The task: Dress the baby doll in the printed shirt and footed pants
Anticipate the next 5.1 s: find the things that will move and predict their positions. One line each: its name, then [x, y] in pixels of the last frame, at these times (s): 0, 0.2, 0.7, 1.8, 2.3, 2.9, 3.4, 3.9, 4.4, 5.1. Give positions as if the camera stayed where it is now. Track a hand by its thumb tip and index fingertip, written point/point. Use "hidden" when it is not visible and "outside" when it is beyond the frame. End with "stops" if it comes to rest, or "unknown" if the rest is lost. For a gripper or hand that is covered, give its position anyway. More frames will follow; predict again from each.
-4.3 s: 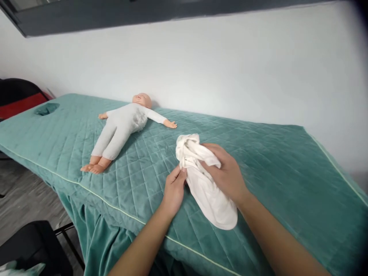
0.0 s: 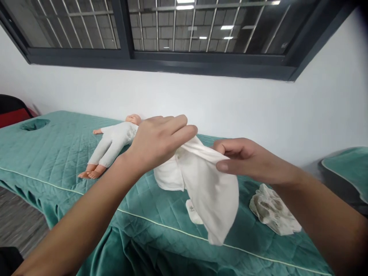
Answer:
white printed baby shirt: [204, 182] [203, 175] [197, 159] [192, 179] [191, 179] [192, 169] [193, 166] [194, 165] [192, 164] [191, 165]
left hand: [177, 129]/[186, 135] [163, 124]/[175, 123] [168, 133]/[175, 123] [172, 151]/[168, 149] [181, 161]/[176, 157] [179, 150]/[175, 144] [182, 147]/[179, 145] [184, 154]/[178, 148] [175, 166]/[175, 155] [146, 146]/[149, 144]
right hand: [214, 166]/[226, 168] [215, 161]/[232, 163] [217, 157]/[224, 165] [220, 161]/[221, 152] [195, 166]/[204, 162] [200, 155]/[212, 149] [199, 152]/[208, 147] [190, 159]/[195, 153] [192, 185]/[192, 174] [210, 182]/[214, 191]

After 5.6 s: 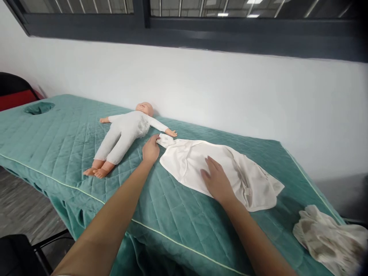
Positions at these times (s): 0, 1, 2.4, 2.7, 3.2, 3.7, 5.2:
white printed baby shirt: [210, 165] [215, 165] [214, 170] [214, 172] [214, 176] [215, 169] [239, 174]
left hand: [154, 142]/[160, 138] [161, 142]/[164, 138] [183, 163]/[182, 165] [183, 157]/[182, 157] [191, 140]/[189, 137] [190, 134]/[189, 134] [118, 119]/[123, 124]
right hand: [204, 169]/[204, 159] [193, 147]/[196, 139] [275, 162]/[275, 161] [237, 152]/[236, 149] [236, 153]/[240, 160] [239, 146]/[241, 152] unknown

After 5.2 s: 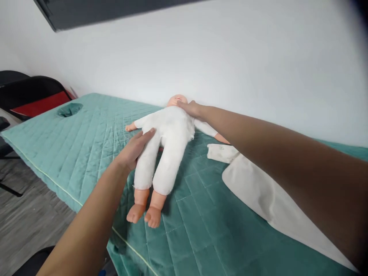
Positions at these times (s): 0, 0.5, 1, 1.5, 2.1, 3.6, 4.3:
baby doll: [170, 130] [340, 161] [345, 190] [347, 205] [360, 190] [353, 201] [337, 190]
white printed baby shirt: [262, 192] [262, 192] [262, 192] [261, 191] [268, 199] [276, 193] [293, 205]
left hand: [156, 128]/[158, 133] [288, 159]/[257, 143] unknown

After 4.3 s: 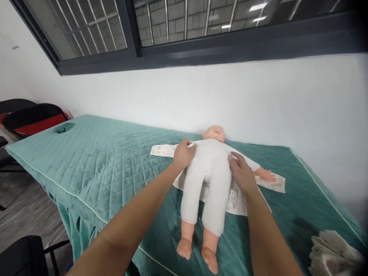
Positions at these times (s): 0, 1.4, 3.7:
baby doll: [210, 162] [201, 171] [195, 175]
white printed baby shirt: [179, 169] [228, 195] [229, 178]
left hand: [193, 145]/[191, 146] [220, 145]/[220, 145] [233, 159]/[237, 154]
right hand: [228, 156]/[230, 153] [216, 160]/[214, 152] [237, 155]/[237, 150]

